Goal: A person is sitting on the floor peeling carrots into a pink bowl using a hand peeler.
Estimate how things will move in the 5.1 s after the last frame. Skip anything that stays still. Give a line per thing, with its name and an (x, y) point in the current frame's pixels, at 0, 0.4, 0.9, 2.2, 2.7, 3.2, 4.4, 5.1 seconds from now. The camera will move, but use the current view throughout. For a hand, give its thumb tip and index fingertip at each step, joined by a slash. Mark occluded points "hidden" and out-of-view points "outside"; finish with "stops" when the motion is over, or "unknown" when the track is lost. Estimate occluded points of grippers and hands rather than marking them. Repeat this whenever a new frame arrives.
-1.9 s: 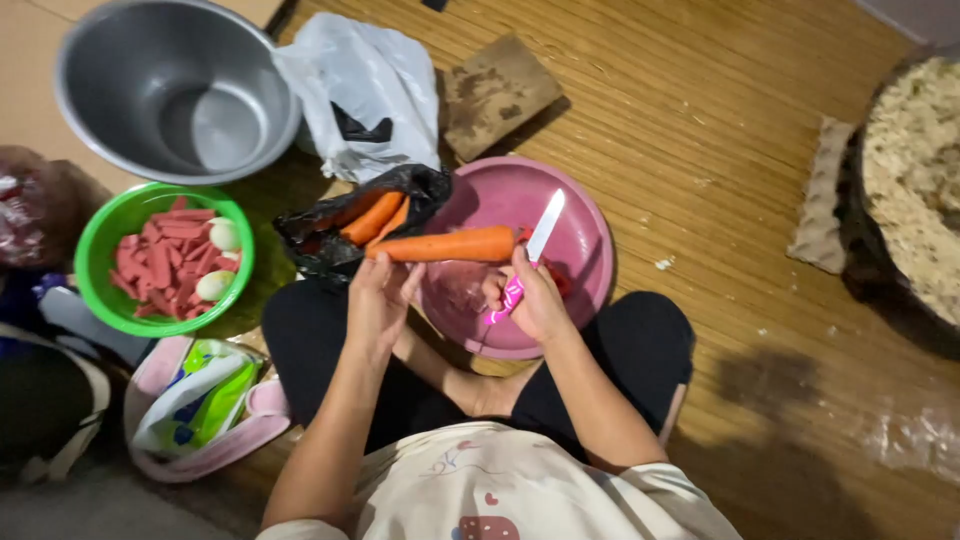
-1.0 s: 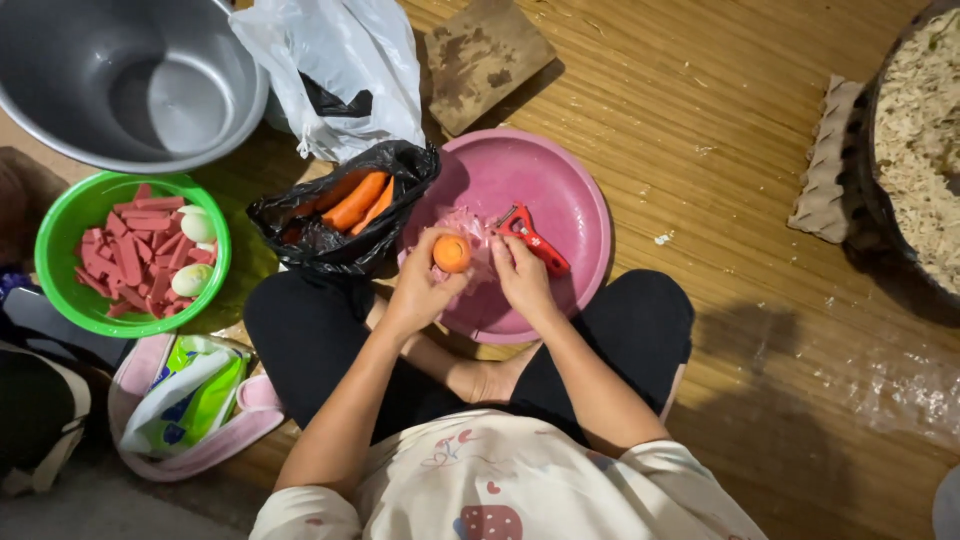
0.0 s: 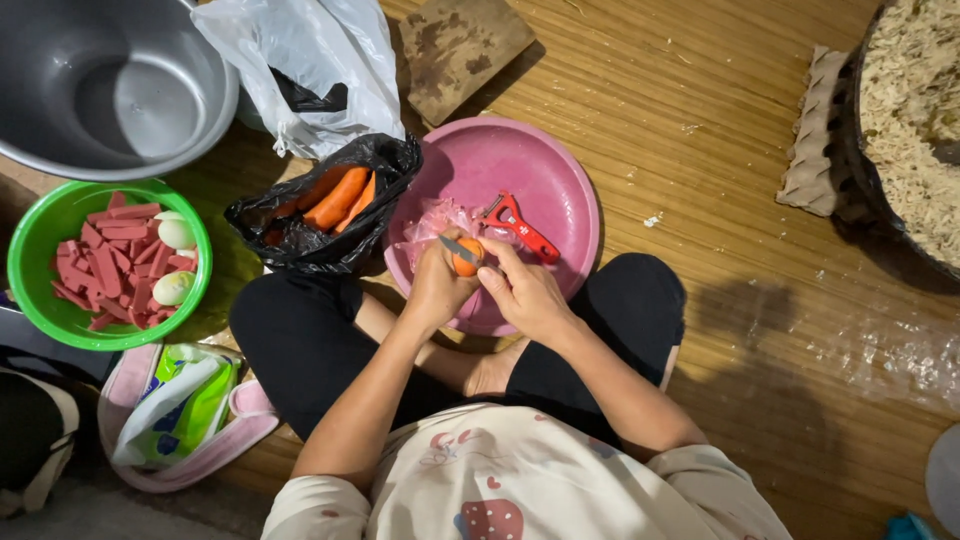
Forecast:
orange carrot: (465, 256) (467, 255) (470, 253) (446, 242) (442, 240) (425, 237) (425, 238) (412, 236)
red hand peeler: (521, 228) (521, 228) (521, 228) (473, 239) (493, 229) (521, 215) (492, 216) (502, 214)
left hand: (489, 274)/(476, 246) (488, 272)/(477, 245) (489, 275)/(481, 249) (469, 263)/(456, 213) (450, 261)/(437, 224) (411, 266)/(394, 220) (415, 274)/(411, 220) (408, 261)/(393, 208)
right hand: (482, 273)/(477, 242) (482, 267)/(477, 241) (488, 255)/(482, 242) (481, 211)/(503, 238) (505, 203)/(518, 231) (536, 196)/(547, 221) (502, 193)/(520, 235) (519, 196)/(530, 221)

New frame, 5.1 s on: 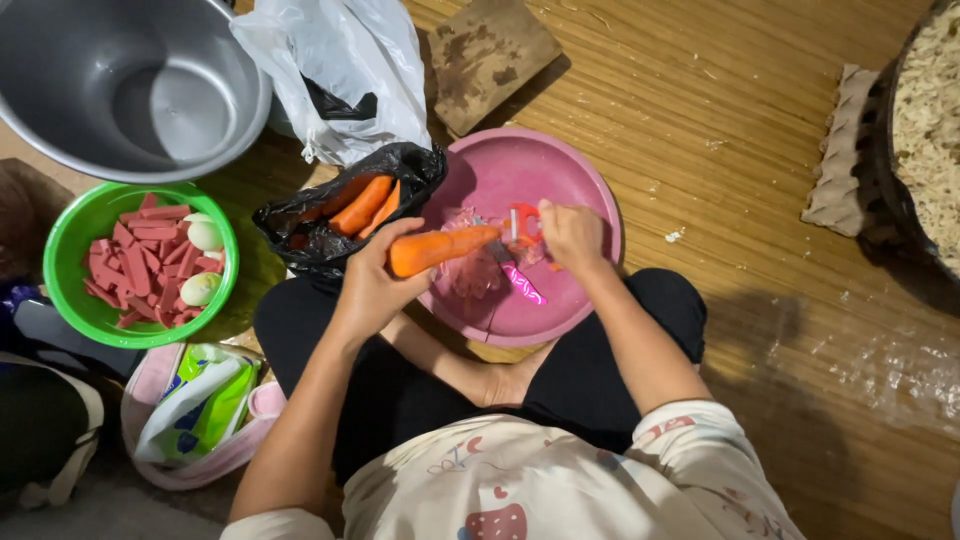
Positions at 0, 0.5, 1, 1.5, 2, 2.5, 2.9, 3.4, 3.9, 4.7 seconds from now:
orange carrot: (441, 246) (445, 253) (432, 251) (439, 255) (446, 252) (421, 254) (425, 249) (423, 255) (453, 265) (440, 259)
red hand peeler: (526, 225) (490, 235) (486, 227) (464, 241) (480, 232) (453, 250) (511, 230) (519, 242) (474, 256) (517, 236)
left hand: (436, 271)/(423, 217) (456, 275)/(443, 231) (444, 274)/(423, 234) (451, 274)/(446, 231) (444, 280)/(441, 228) (441, 270)/(426, 230) (409, 273)/(396, 230) (414, 279)/(403, 234) (473, 287)/(460, 244) (441, 285)/(434, 233)
right hand: (544, 207)/(554, 232) (502, 213)/(518, 240) (502, 206)/(518, 236) (474, 215)/(492, 244) (493, 206)/(502, 236) (462, 219)/(479, 239) (525, 207)/(537, 232) (534, 228)/(545, 247) (483, 226)/(505, 246) (531, 215)/(544, 235)

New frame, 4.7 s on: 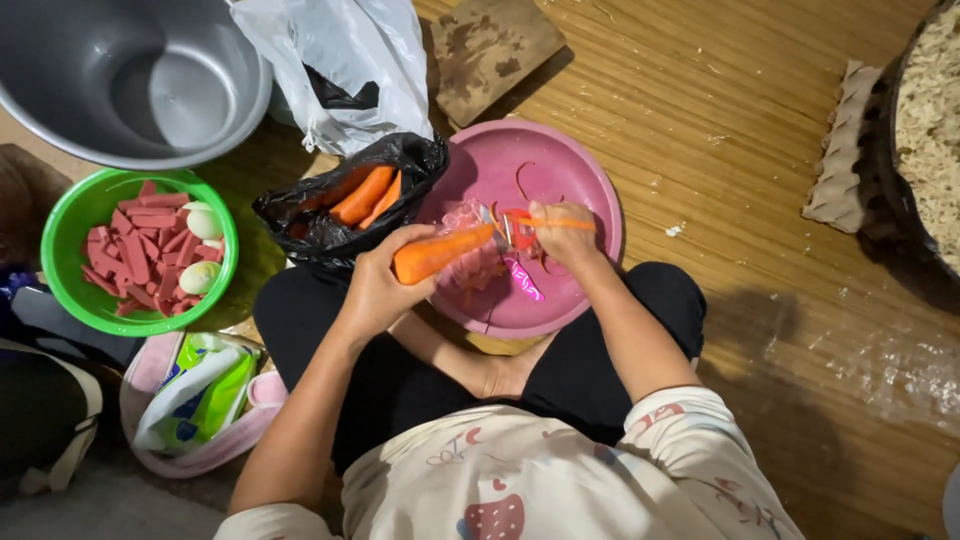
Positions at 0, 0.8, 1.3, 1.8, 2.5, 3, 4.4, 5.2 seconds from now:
orange carrot: (442, 251) (445, 246) (448, 256) (448, 256) (436, 249) (432, 262) (432, 249) (421, 268)
red hand peeler: (519, 229) (505, 224) (470, 248) (484, 232) (516, 224) (448, 259) (503, 229) (445, 247)
left hand: (443, 276)/(437, 224) (454, 271)/(439, 233) (461, 274)/(451, 240) (461, 280)/(453, 231) (430, 278)/(421, 235) (449, 273)/(439, 239) (433, 280)/(424, 235) (430, 288)/(411, 253)
right hand: (533, 208)/(545, 228) (517, 209)/(529, 226) (476, 218)/(492, 236) (492, 208)/(505, 233) (531, 209)/(542, 230) (453, 232)/(471, 243) (516, 216)/(526, 227) (454, 215)/(471, 238)

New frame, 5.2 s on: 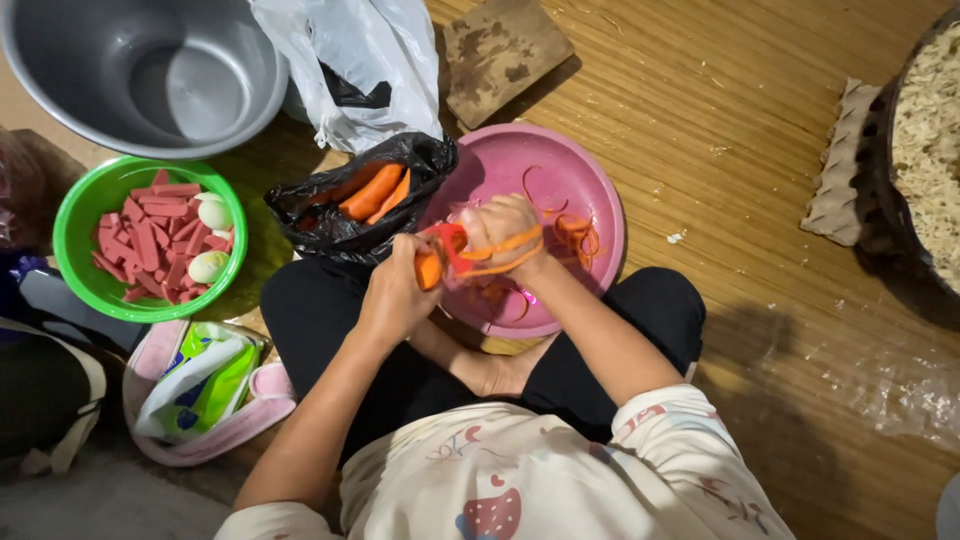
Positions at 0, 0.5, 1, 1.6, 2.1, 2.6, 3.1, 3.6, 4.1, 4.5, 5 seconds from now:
orange carrot: (429, 267) (432, 264) (413, 265) (198, 99) (217, 91) (208, 78) stops
thick orange carrot: (372, 192) (372, 192) (372, 192) (372, 192) (372, 192) (383, 180) (449, 226) (492, 267) (482, 256) (485, 258) (499, 276)
red hand peeler: (453, 247) (486, 232) (513, 224) (521, 242) (526, 263) (529, 253) (524, 248) (532, 225) (556, 230) (530, 251) (549, 232)
left hand: (437, 286)/(421, 251) (420, 294)/(408, 273) (395, 296)/(355, 273) (193, 123)/(164, 138) (288, 128)/(227, 104) (385, 207)/(371, 182) (433, 259)/(409, 227) (504, 298)/(501, 251) (511, 278)/(490, 235) (504, 288)/(496, 244) (506, 302)/(515, 265)
right hand: (463, 216)/(479, 240) (490, 223)/(509, 228) (522, 207)/(520, 211) (527, 244)/(524, 265) (510, 223)/(524, 265) (531, 214)/(514, 258) (511, 228)/(502, 242) (513, 219)/(505, 227) (579, 194)/(548, 230) (538, 226)/(553, 250) (554, 209)/(569, 225)

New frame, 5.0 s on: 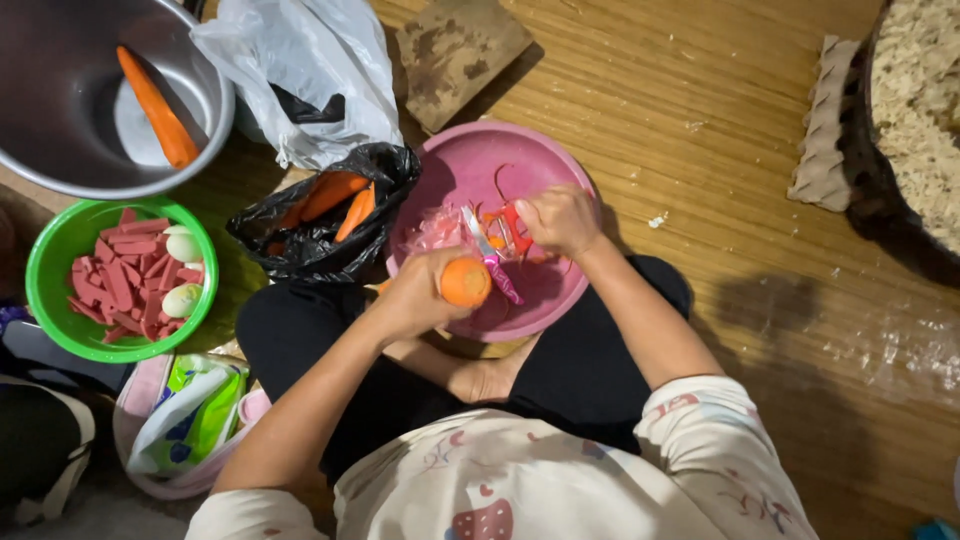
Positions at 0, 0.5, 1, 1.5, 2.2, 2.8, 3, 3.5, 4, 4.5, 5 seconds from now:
thick orange carrot: (461, 282) (436, 253) (425, 264) (424, 267) (407, 252) (428, 263) (436, 266) (430, 267) (423, 252) (422, 253) (418, 262)
red hand peeler: (518, 228) (482, 224) (443, 259) (452, 251) (488, 219) (446, 258) (456, 256) (452, 238) (508, 209) (508, 220) (435, 260)
left hand: (474, 306)/(479, 267) (454, 270)/(430, 223) (443, 283)/(425, 235) (444, 286)/(429, 237) (411, 281)/(385, 235) (449, 287)/(431, 227) (447, 291)/(432, 249) (445, 289)/(436, 239) (411, 296)/(407, 238) (412, 287)/(405, 236) (440, 285)/(429, 235)
right hand: (518, 204)/(538, 218) (493, 214)/(500, 229) (447, 240)/(469, 247) (447, 235)/(471, 246) (488, 196)/(506, 219) (443, 234)/(465, 241) (448, 233)/(474, 243) (452, 220)/(475, 238) (510, 186)/(527, 211) (509, 200)/(525, 218) (433, 239)/(461, 251)

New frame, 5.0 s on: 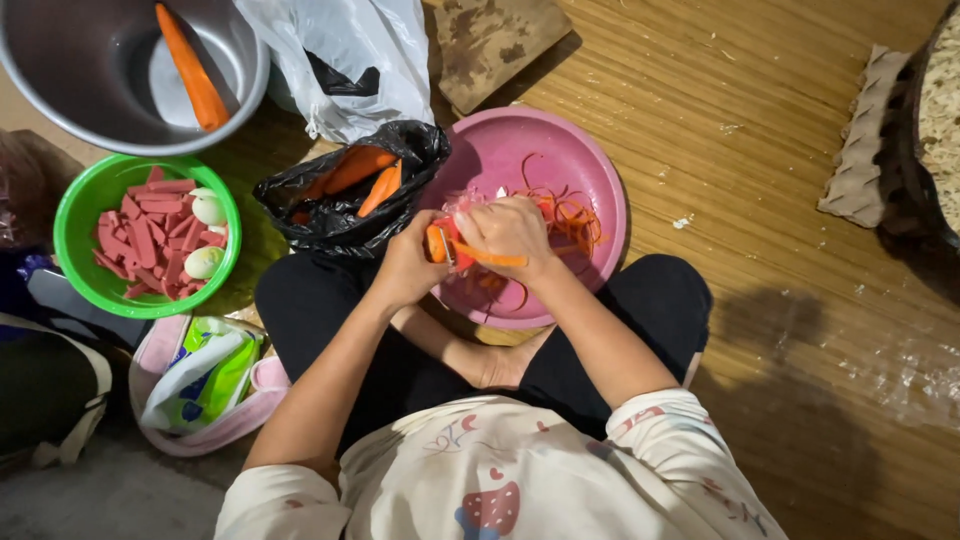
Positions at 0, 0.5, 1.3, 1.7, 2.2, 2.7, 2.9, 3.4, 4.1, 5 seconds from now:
thick orange carrot: (438, 243) (447, 241) (446, 225) (444, 234) (441, 237) (424, 231) (434, 225) (414, 227) (448, 226) (471, 229)
red hand peeler: (456, 241) (478, 224) (520, 196) (500, 215) (500, 219) (469, 225) (541, 197) (473, 231) (509, 219) (511, 213)
left hand: (458, 268)/(450, 218) (456, 263)/(458, 211) (437, 260)/(427, 204) (434, 265)/(441, 212) (432, 269)/(440, 216) (429, 269)/(418, 210) (416, 268)/(397, 211) (419, 259)/(398, 208) (447, 230)/(437, 207) (476, 256)/(467, 209)
right hand: (456, 220)/(483, 235) (477, 211)/(489, 221) (530, 177)/(543, 203) (494, 192)/(515, 207) (495, 197)/(512, 211) (471, 202)/(491, 215) (541, 170)/(555, 191) (472, 207)/(498, 220) (510, 200)/(525, 221) (514, 191)/(534, 211)

